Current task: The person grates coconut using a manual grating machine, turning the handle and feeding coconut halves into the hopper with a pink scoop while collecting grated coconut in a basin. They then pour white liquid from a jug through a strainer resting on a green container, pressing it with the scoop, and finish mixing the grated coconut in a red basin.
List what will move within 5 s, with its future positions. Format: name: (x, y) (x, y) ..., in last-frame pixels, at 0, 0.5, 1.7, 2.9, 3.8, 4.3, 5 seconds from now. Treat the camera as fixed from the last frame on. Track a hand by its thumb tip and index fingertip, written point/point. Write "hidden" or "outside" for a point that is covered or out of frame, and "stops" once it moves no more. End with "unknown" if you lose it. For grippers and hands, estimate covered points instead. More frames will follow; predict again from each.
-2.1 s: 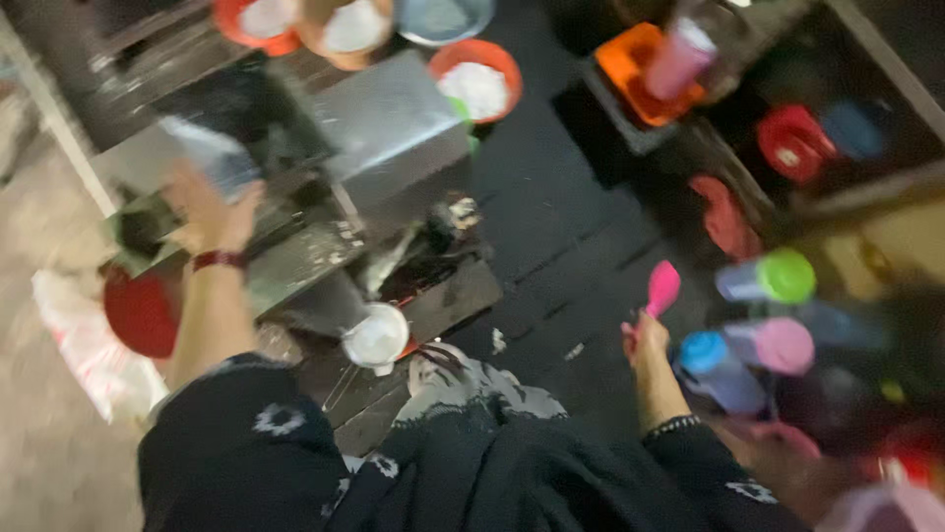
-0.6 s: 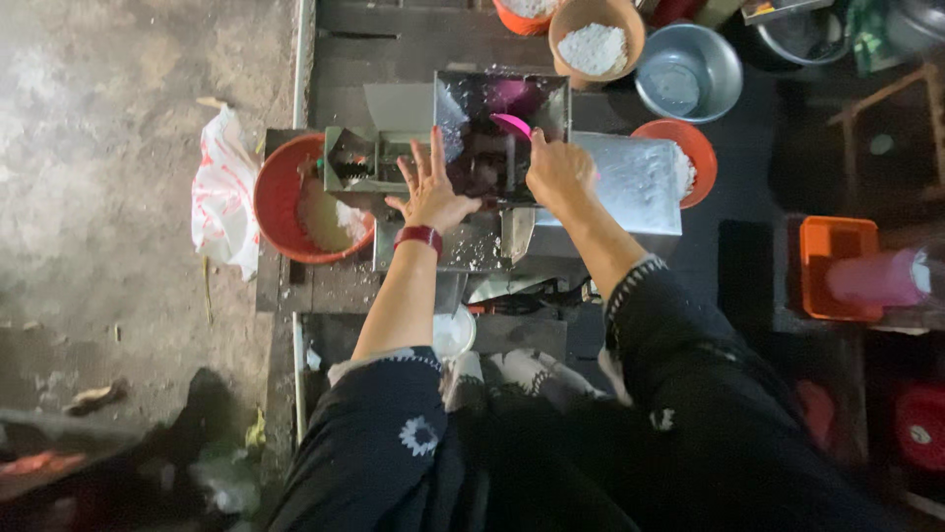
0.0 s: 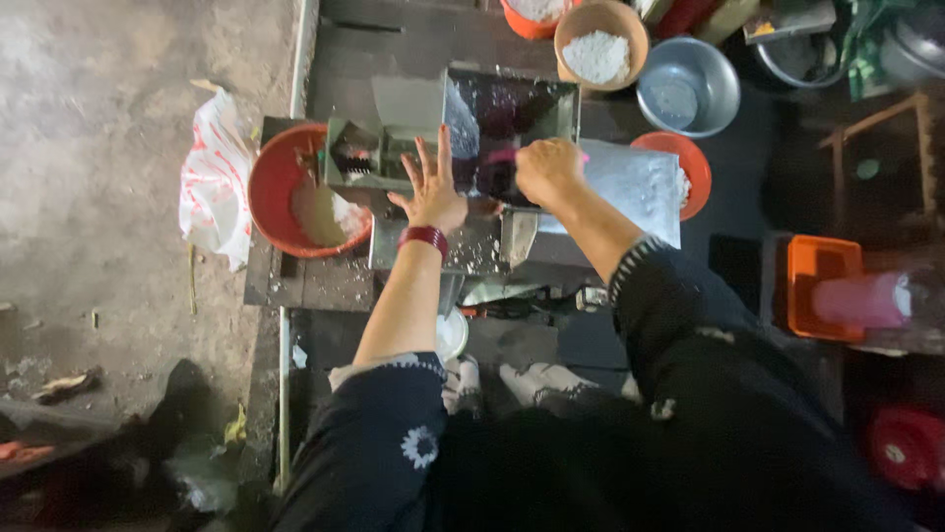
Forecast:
pink plastic scoop: (508, 157) (530, 170) (525, 182) (509, 174) (506, 164) (521, 139) (503, 176)
left hand: (501, 211)/(440, 123) (501, 214)/(446, 128) (446, 214)/(400, 171) (346, 314)/(300, 295) (499, 213)/(416, 148) (502, 202)/(433, 139) (504, 206)/(433, 140)
right hand: (534, 169)/(537, 167) (549, 173)/(555, 172) (541, 174)/(561, 170) (543, 172)/(551, 167) (533, 161)/(536, 159) (546, 155)/(548, 155) (531, 173)/(535, 173)

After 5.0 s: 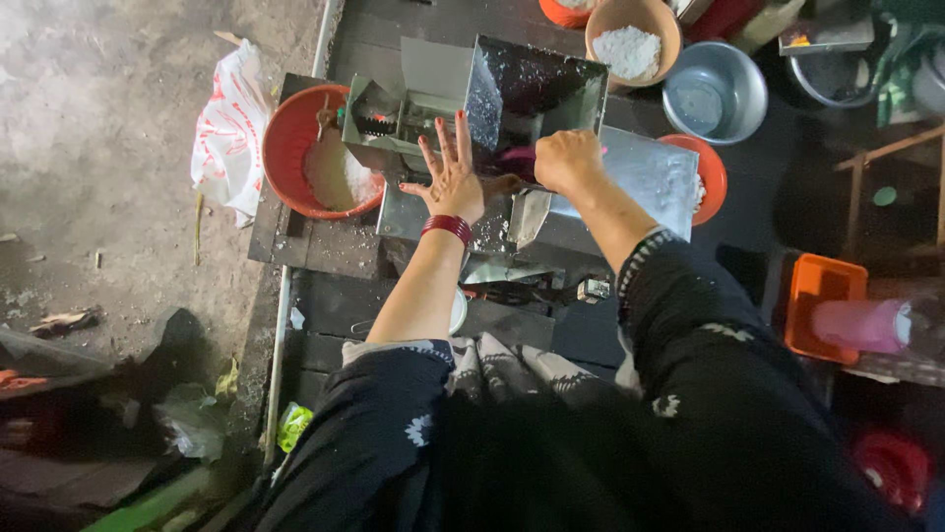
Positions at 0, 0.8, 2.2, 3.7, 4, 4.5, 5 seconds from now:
pink plastic scoop: (523, 157) (523, 118) (428, 163) (327, 190) (377, 133) (536, 170) (551, 113)
left hand: (521, 185)/(457, 110) (519, 185)/(458, 111) (419, 233)/(368, 193) (285, 312)/(257, 280) (352, 237)/(323, 193) (521, 198)/(458, 110) (512, 192)/(456, 109)
right hand: (552, 156)/(555, 157) (547, 93)/(553, 96) (452, 205)/(438, 187) (316, 215)/(323, 195) (402, 193)/(393, 169) (571, 179)/(574, 181) (578, 159)/(575, 155)

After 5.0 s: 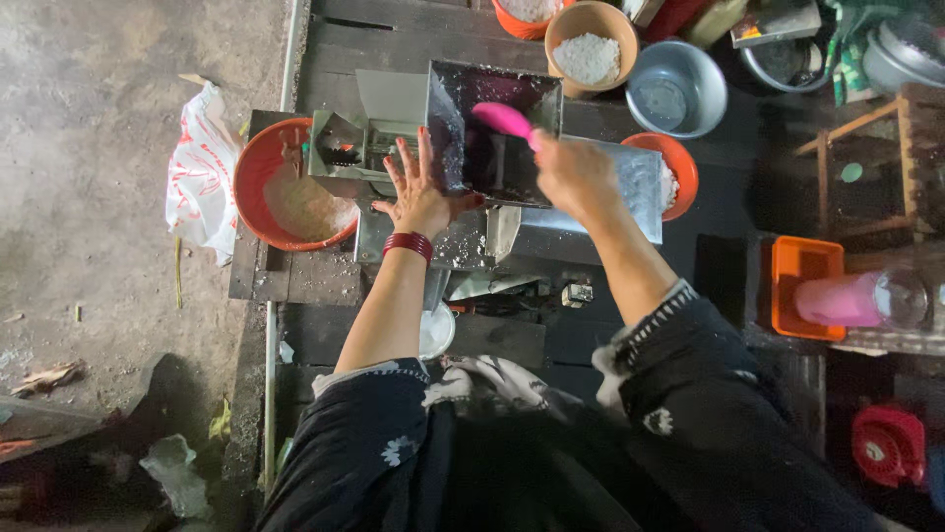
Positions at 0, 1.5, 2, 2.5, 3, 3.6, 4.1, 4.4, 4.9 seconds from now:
pink plastic scoop: (514, 124) (500, 139) (504, 179) (514, 109) (496, 184) (504, 160) (514, 100) (493, 127) (498, 121)
right hand: (546, 167)/(543, 162) (528, 159)/(530, 160) (534, 178)/(536, 178) (534, 147)/(534, 144) (524, 181)/(529, 181) (533, 169)/(540, 170) (533, 139)/(531, 132) (524, 159)/(518, 129) (526, 161)/(521, 128)

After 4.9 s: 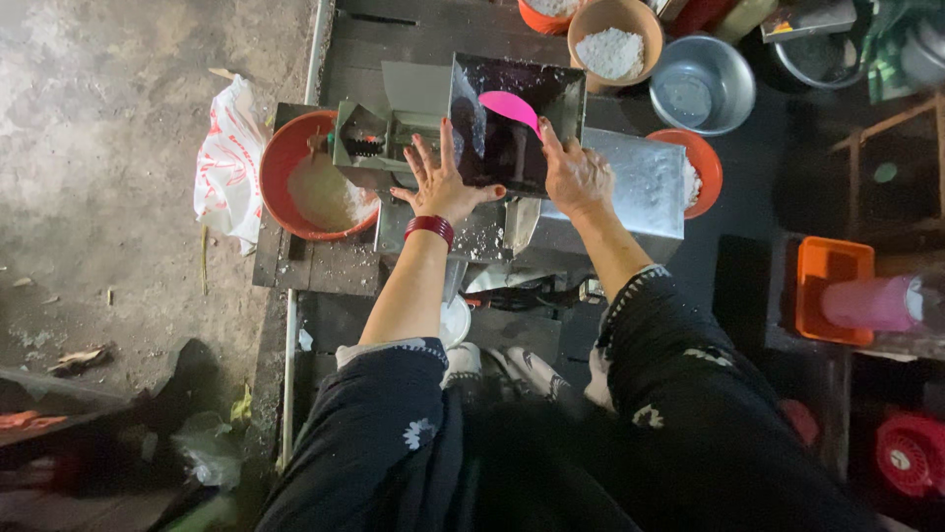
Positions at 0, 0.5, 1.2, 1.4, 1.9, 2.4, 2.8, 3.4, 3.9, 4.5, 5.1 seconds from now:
pink plastic scoop: (520, 112) (518, 111) (517, 110) (527, 111) (536, 128) (522, 118) (529, 118) (541, 143) (551, 162) (541, 116) (549, 117)
left hand: (506, 198)/(441, 118) (503, 198)/(438, 119) (502, 198)/(437, 119) (504, 197)/(438, 118) (505, 194)/(442, 124) (508, 194)/(443, 124) (464, 193)/(417, 144) (410, 236)/(361, 199) (477, 200)/(421, 149) (511, 195)/(440, 122) (513, 197)/(434, 118)
right hand: (547, 153)/(543, 119) (544, 155)/(540, 118) (543, 154)/(539, 119) (553, 147)/(550, 130) (560, 131)/(564, 136) (542, 123)/(549, 130) (562, 145)/(559, 137) unknown

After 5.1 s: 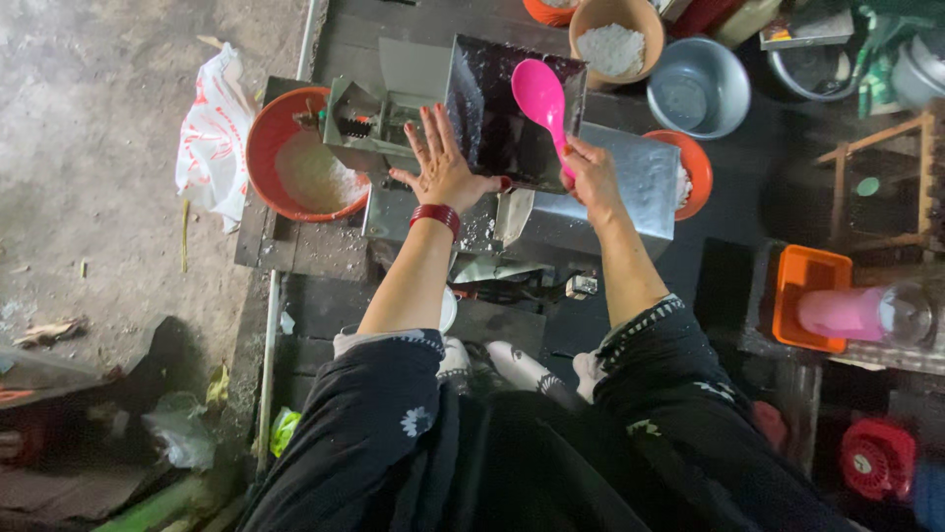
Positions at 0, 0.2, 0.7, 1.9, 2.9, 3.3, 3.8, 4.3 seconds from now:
pink plastic scoop: (548, 109) (535, 118) (512, 140) (506, 164) (531, 121) (529, 132) (534, 143) (666, 234)
right hand: (565, 149)/(552, 147) (553, 144)/(549, 148) (541, 147)/(546, 151) (540, 160)/(543, 161) (558, 164)/(553, 162) (552, 165)/(548, 153) (554, 185)/(552, 159) (628, 258)/(632, 244)

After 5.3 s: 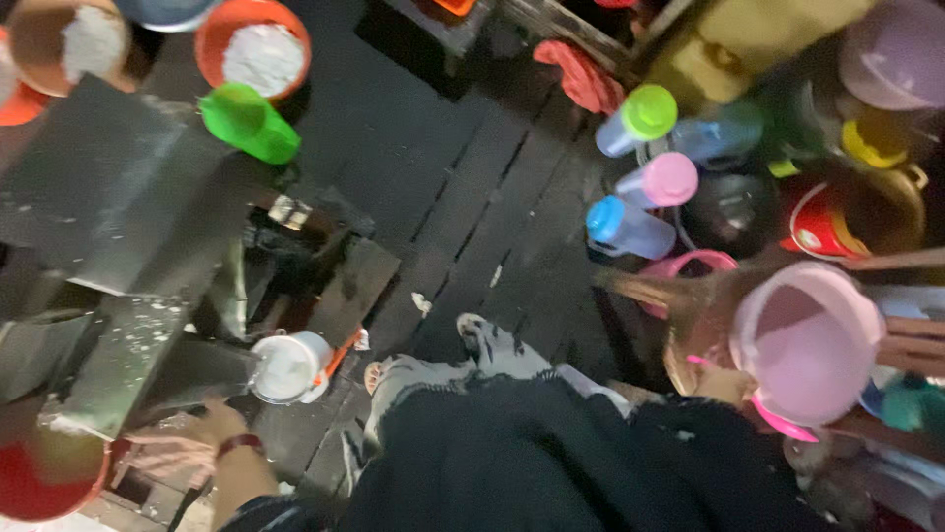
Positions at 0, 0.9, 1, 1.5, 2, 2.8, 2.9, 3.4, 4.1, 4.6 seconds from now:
pink plastic scoop: (783, 423) (686, 228) (600, 180) (208, 275) (71, 416) outside outside outside (93, 468) (237, 280)
light pink plastic basin: (806, 346) (585, 201) (501, 198) (241, 405) (142, 525) outside outside outside outside outside
left hand: (199, 386)/(120, 447) (352, 373)/(308, 368) (335, 379)/(301, 383) (243, 476)/(255, 465) outside outside outside outside outside outside
right hand: (741, 355)/(733, 355) (626, 246)/(630, 249) (557, 219)/(566, 219) (262, 307)/(243, 301) (136, 425)/(110, 416) (51, 456)/(39, 445) (51, 465)/(46, 451) outside (117, 487)/(121, 460) (253, 323)/(251, 305)

